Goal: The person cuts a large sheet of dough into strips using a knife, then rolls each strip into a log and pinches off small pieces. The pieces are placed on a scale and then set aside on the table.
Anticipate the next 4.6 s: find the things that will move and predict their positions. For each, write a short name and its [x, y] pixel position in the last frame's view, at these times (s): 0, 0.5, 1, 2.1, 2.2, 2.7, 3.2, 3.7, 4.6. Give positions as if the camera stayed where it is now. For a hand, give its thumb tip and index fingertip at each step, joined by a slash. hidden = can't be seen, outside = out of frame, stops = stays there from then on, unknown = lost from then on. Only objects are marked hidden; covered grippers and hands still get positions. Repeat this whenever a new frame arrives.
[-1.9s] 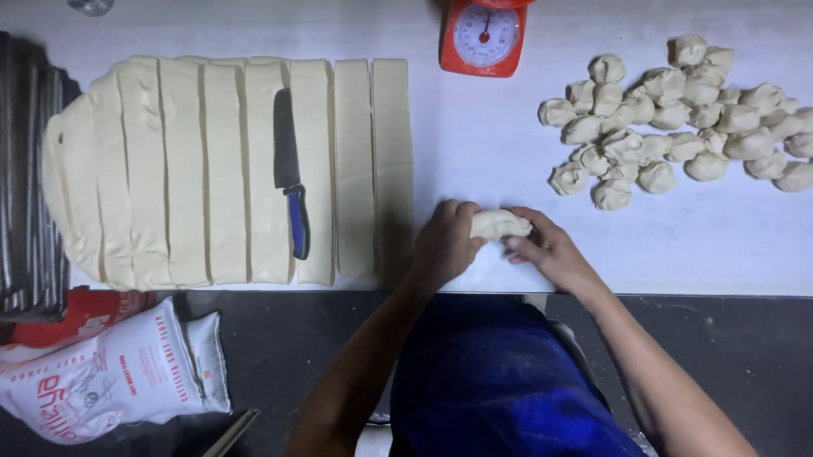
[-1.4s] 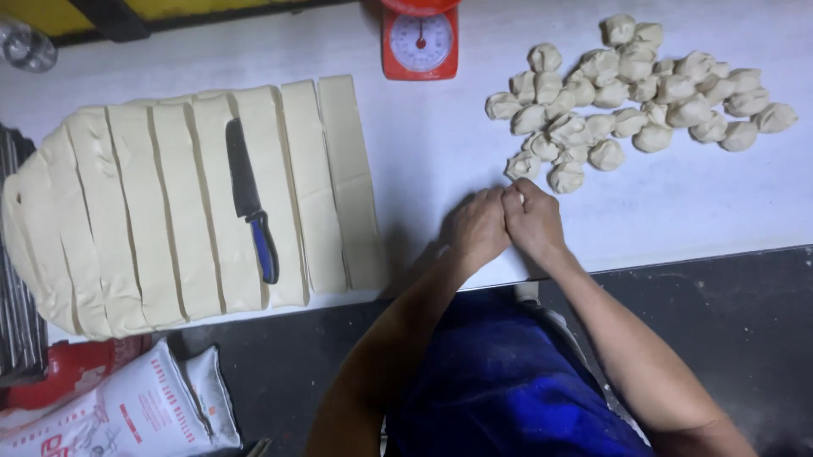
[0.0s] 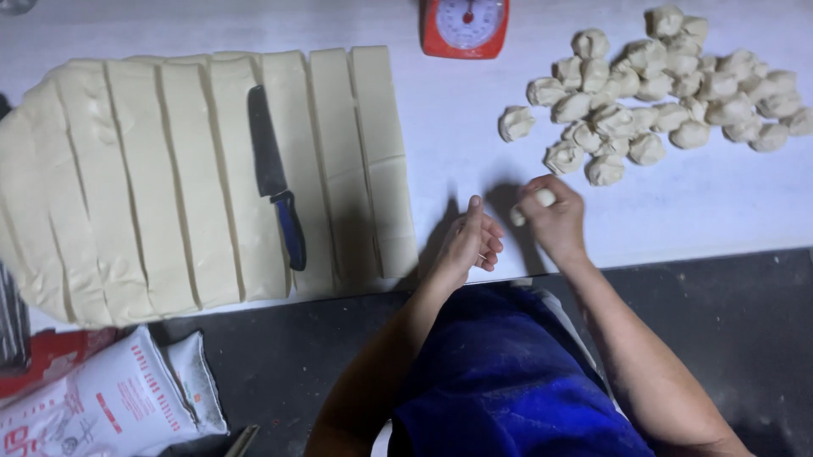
short dough log: [533, 206] [595, 222] [630, 168] hidden hidden hidden hidden hidden hidden
long dough strip: [385, 161] [385, 161] [385, 161] [385, 161] [385, 161] [387, 168] [400, 209] [434, 219] [519, 208]
left hand: [478, 201]/[503, 235] [581, 214]/[579, 244] [493, 228]/[485, 234] [480, 222]/[476, 219] [465, 231]/[466, 216] [333, 66]/[326, 32] [470, 120]/[466, 112] [271, 179]/[289, 109] [478, 192]/[465, 194]
right hand: [522, 200]/[524, 192] [583, 190]/[589, 194] [619, 179]/[633, 151] [452, 121]/[447, 110] [398, 120]/[394, 108] [378, 77]/[365, 54] [401, 189]/[419, 152] [499, 281]/[480, 230] [479, 226]/[487, 190]

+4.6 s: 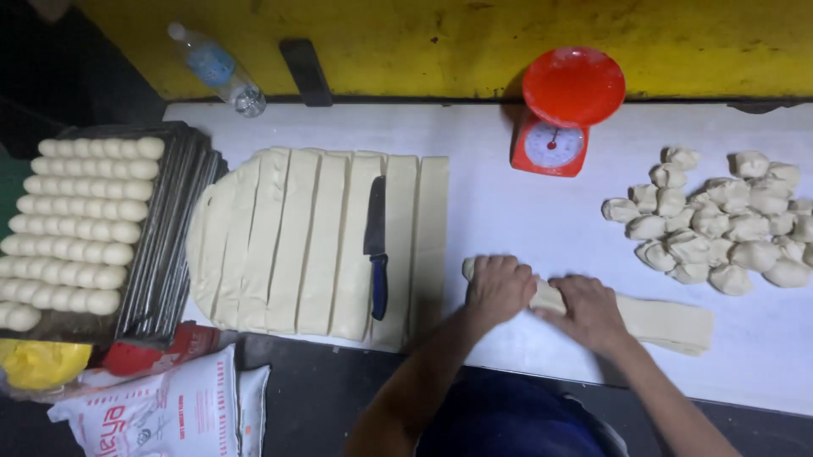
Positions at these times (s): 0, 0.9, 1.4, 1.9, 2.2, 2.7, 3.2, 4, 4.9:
long dough strip: [578, 306] [590, 299] [535, 323] [486, 299] [495, 303] [495, 289] [500, 306] [494, 300] [488, 301]
left hand: [535, 280]/[524, 280] [560, 277]/[551, 252] [538, 301]/[527, 288] [568, 302]/[548, 300] [564, 323]/[555, 313] [572, 279]/[580, 254] [579, 327]/[573, 299] [578, 347]/[587, 305] [615, 322]/[598, 279]
right hand: [535, 314]/[547, 283] [571, 331]/[584, 277] [570, 351]/[598, 329] [553, 332]/[569, 304] [555, 349]/[576, 319] [578, 285]/[579, 268] [591, 346]/[598, 313] [599, 307]/[591, 313] [644, 429]/[640, 419]

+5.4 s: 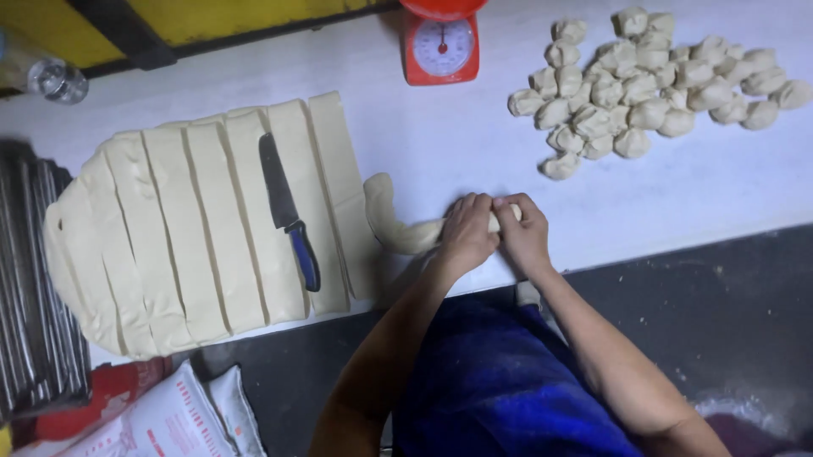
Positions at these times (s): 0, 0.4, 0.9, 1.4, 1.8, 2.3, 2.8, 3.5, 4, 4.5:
long dough strip: [417, 237] [417, 233] [400, 231] [396, 229] [388, 230] [387, 225] [392, 230] [395, 233] [393, 231] [376, 239]
small dough piece: [507, 215] [528, 218] [483, 142] stops
small dough piece: hidden hidden [480, 210] [488, 300] [530, 139] [530, 139] [530, 139] [530, 139] [530, 139] hidden
small dough piece: hidden hidden hidden hidden [457, 211] [496, 274] [474, 45] outside outside hidden
left hand: [496, 234]/[493, 203] [507, 204]/[505, 207] [479, 229]/[472, 207] [477, 191]/[466, 187] [454, 234]/[447, 209] [453, 193]/[448, 197] [473, 209]/[456, 208] [472, 212]/[457, 210] [472, 209]/[458, 208] [496, 247]/[457, 182]
right hand: [504, 197]/[502, 200] [516, 222]/[509, 224] [484, 193]/[479, 193] [482, 261]/[474, 265] [449, 199]/[449, 204] [490, 271]/[481, 263] [480, 72]/[481, 36] outside outside [468, 155]/[470, 127]

